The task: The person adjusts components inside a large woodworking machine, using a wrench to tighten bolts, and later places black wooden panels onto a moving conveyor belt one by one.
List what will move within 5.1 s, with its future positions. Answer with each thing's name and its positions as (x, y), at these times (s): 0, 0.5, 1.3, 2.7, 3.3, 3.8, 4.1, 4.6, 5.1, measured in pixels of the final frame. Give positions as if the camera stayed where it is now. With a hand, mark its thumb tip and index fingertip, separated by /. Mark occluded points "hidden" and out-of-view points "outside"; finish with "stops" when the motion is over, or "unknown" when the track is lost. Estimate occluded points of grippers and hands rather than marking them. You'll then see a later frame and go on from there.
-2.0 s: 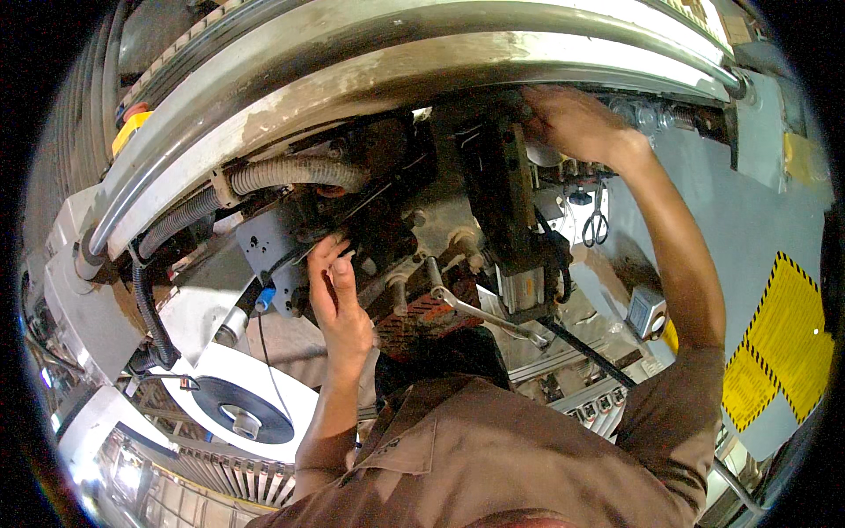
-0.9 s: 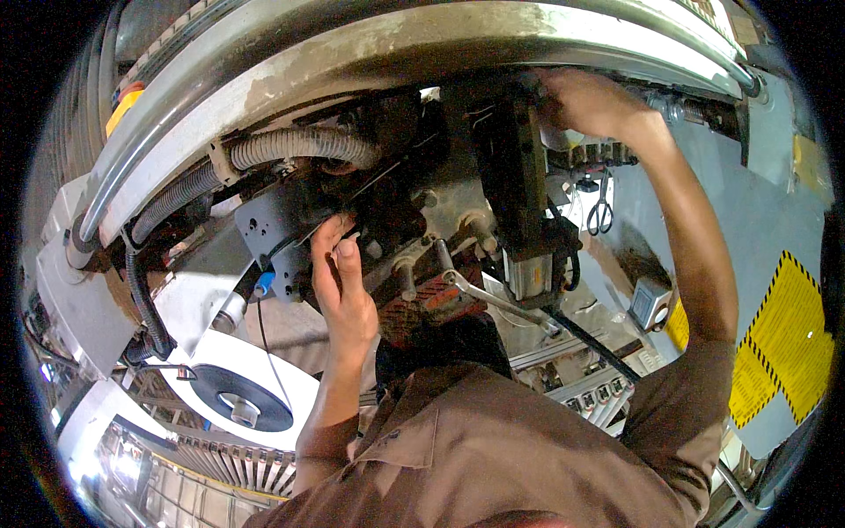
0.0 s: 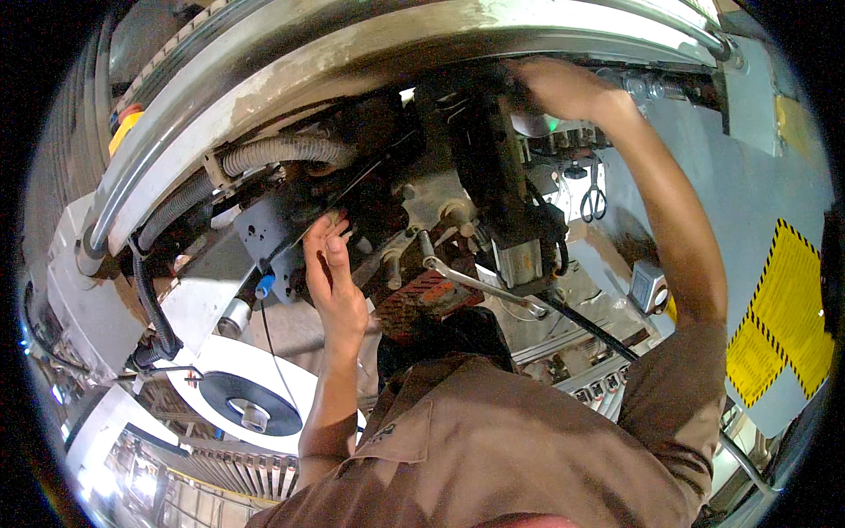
left hand: (329, 240)/(331, 216) (328, 244)/(329, 218) (261, 266)/(301, 244) (246, 262)/(310, 224) (246, 272)/(307, 228) (270, 268)/(312, 243) (334, 357)/(327, 318) (303, 402)/(291, 406) (280, 399)/(270, 399)
right hand: (525, 93)/(502, 78) (536, 95)/(504, 74) (411, 318)/(420, 275) (400, 335)/(412, 315) (405, 331)/(409, 306) (407, 318)/(408, 294) (423, 325)/(425, 308) (472, 346)/(465, 313) (514, 365)/(514, 339)

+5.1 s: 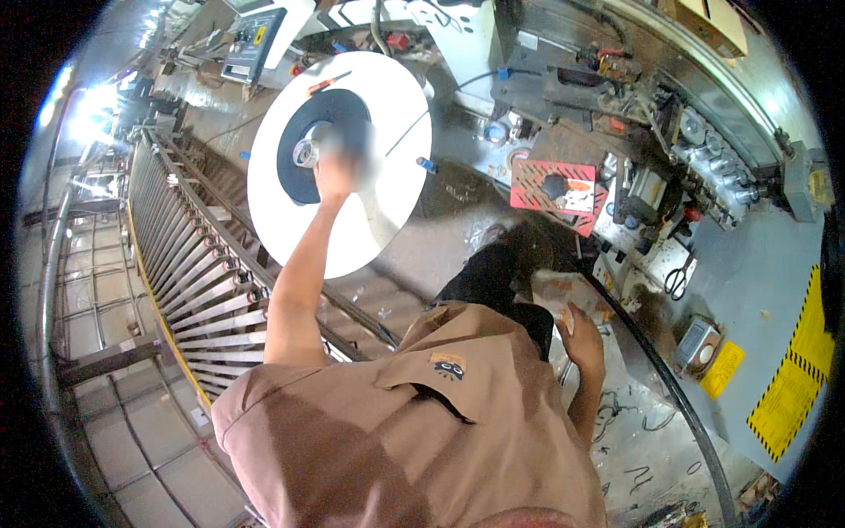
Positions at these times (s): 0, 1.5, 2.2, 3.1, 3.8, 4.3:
red and black utility knife: (325, 84) (538, 199) (615, 272) hidden hidden hidden
left hand: (352, 161)/(342, 155) (528, 210)/(521, 192) (555, 276)/(558, 264) (489, 248)/(489, 235) (490, 258)/(490, 245) (490, 266)/(492, 254)
right hand: (558, 321)/(572, 302) (494, 225)/(505, 210) (628, 282)/(621, 272) (680, 219)/(671, 224) (667, 212)/(661, 220) (667, 214)/(661, 224)

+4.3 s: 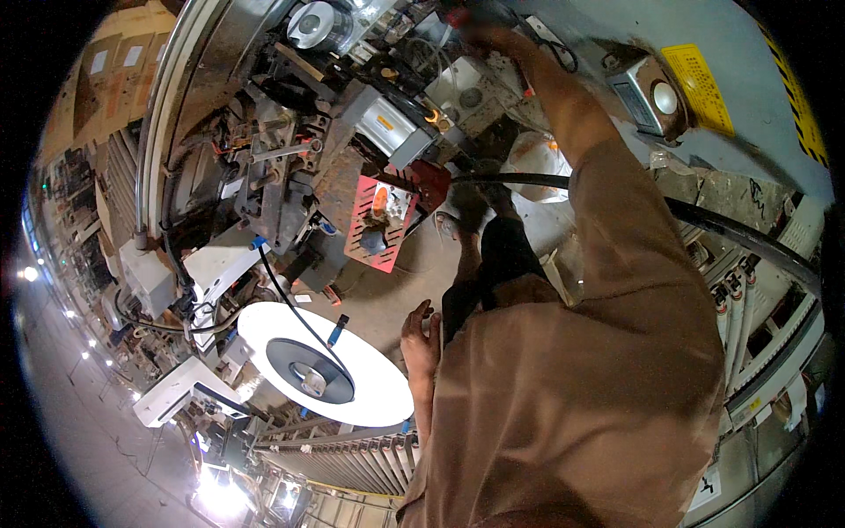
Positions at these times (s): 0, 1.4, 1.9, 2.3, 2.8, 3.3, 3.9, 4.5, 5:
left hand: (436, 316)/(428, 304) (431, 315)/(424, 304) (427, 311)/(420, 300) (433, 309)/(425, 299) (434, 308)/(427, 296) (439, 317)/(430, 306) (458, 342)/(448, 336) (476, 505)/(474, 495) outside
right hand: (455, 36)/(468, 46) (460, 27)/(462, 36) (464, 42)/(474, 38) (467, 48)/(472, 44) (464, 48)/(465, 44) (463, 42)/(466, 27) (447, 44)/(452, 27) (503, 200)/(508, 190) (495, 353)/(502, 338)

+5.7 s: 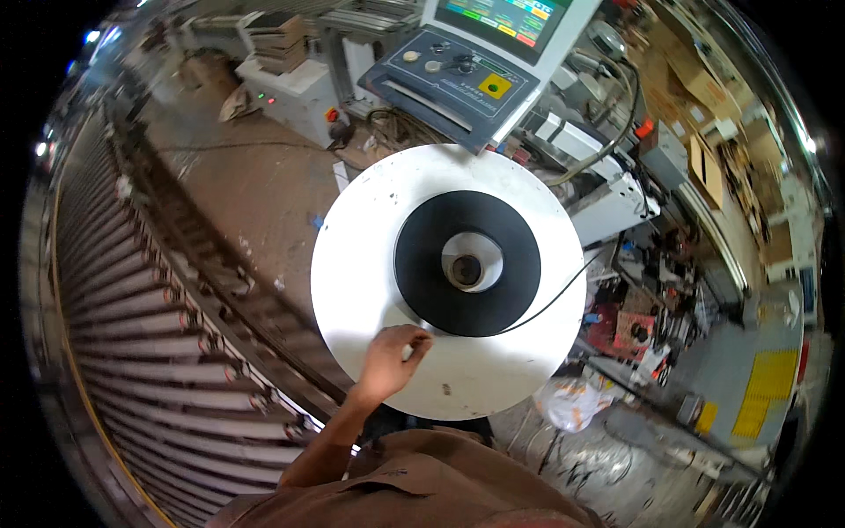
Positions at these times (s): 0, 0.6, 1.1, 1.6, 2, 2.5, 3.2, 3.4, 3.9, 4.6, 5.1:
left hand: (427, 344)/(424, 339) (430, 365)/(428, 359) (409, 366)/(406, 360) (308, 243)/(314, 244) (230, 205)/(232, 203) (210, 171)/(211, 171) (240, 97)/(245, 102) (248, 109)/(256, 114) (259, 103)/(268, 107) (268, 94)/(274, 98) (263, 94)/(268, 97)
right hand: (517, 425)/(519, 425) (451, 457)/(453, 459) (474, 421)/(478, 421) (387, 402)/(397, 406) (315, 284)/(323, 284) (270, 170)/(278, 165) (379, 11)/(402, 10) (383, 16)/(404, 15) (377, 23)/(387, 25) (369, 18)/(379, 23) (374, 26)/(381, 29)

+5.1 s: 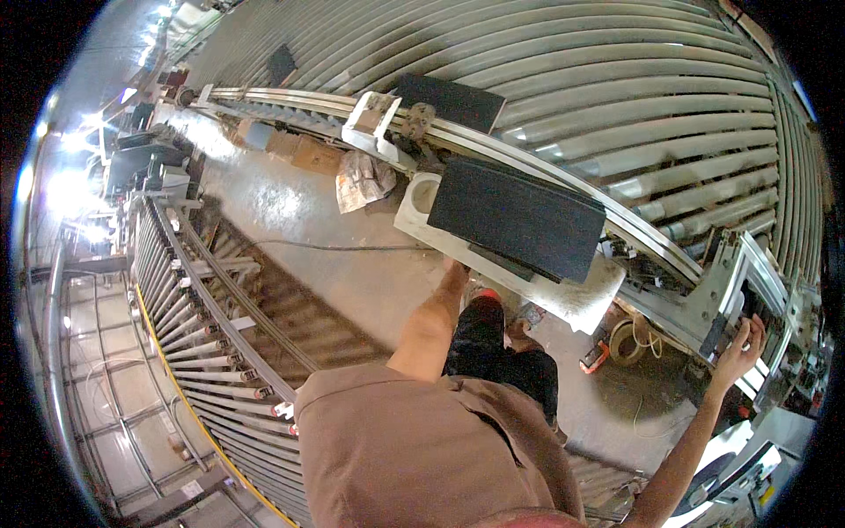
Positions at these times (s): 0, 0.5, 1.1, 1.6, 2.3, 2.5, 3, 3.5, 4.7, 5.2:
black wooden panel: (449, 102) (449, 102) (463, 106) (501, 116) (541, 213) (554, 223) (529, 219) (529, 219) hidden hidden
black wooden panel: (281, 62) (281, 62) (281, 62) (281, 62) (281, 62) (281, 62) (281, 62) (378, 91) (541, 234) (538, 221)
left hand: (454, 237)/(464, 238) (425, 244)/(433, 247) (467, 90)/(460, 72) (511, 93)/(504, 90) (563, 179)/(555, 167) (554, 235)/(569, 183) (539, 206)/(547, 150) (420, 81)/(411, 62) (576, 178)/(566, 166) (553, 223)/(566, 166)
right hand: (747, 324)/(747, 318) (743, 318)/(753, 307) (723, 301)/(753, 299) (720, 296)/(745, 295) (721, 297)/(742, 304) (716, 293)/(737, 297) (718, 292)/(739, 296) (715, 282)/(734, 289) (711, 283)/(728, 285) (710, 279)/(728, 282)

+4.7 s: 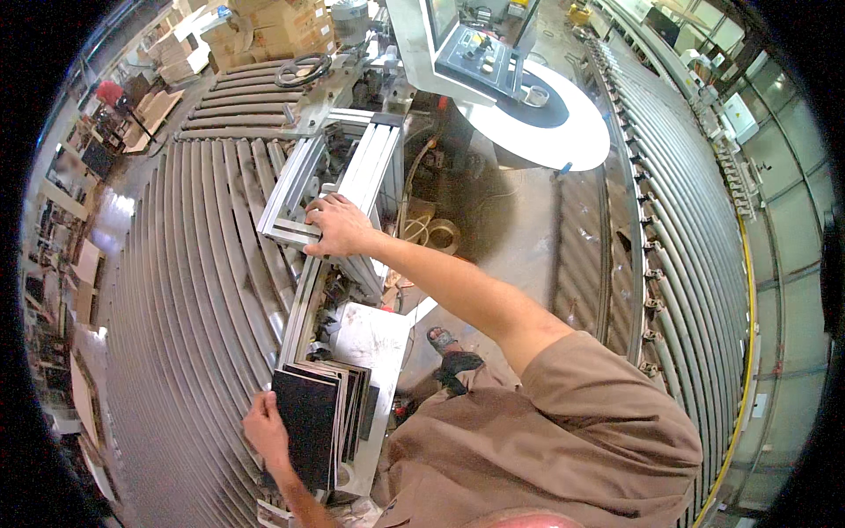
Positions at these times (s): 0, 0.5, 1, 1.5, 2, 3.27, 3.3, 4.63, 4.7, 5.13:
black wooden panel: (305, 425) (305, 418) (304, 422) (303, 423) (304, 424) (325, 401) (325, 401) (325, 401) hidden hidden
black wooden panel: hidden hidden hidden hidden hidden outside outside (276, 421) (294, 414) (308, 405)
left hand: (268, 394)/(265, 397) (308, 401)/(267, 393) (307, 400)/(271, 393) (306, 400)/(270, 395) (308, 397)/(274, 391) (228, 460)/(220, 467) (227, 463)/(220, 470) (254, 363)/(254, 364) (272, 357)/(267, 358) (270, 372)/(249, 367)
right hand: (310, 251)/(312, 224) (307, 253)/(310, 225) (306, 253)/(309, 224) (306, 256)/(308, 225) (308, 251)/(312, 220) (350, 204)/(354, 180) (351, 203)/(355, 180) (344, 220)/(354, 190) (341, 221)/(351, 192) (350, 209)/(357, 179)

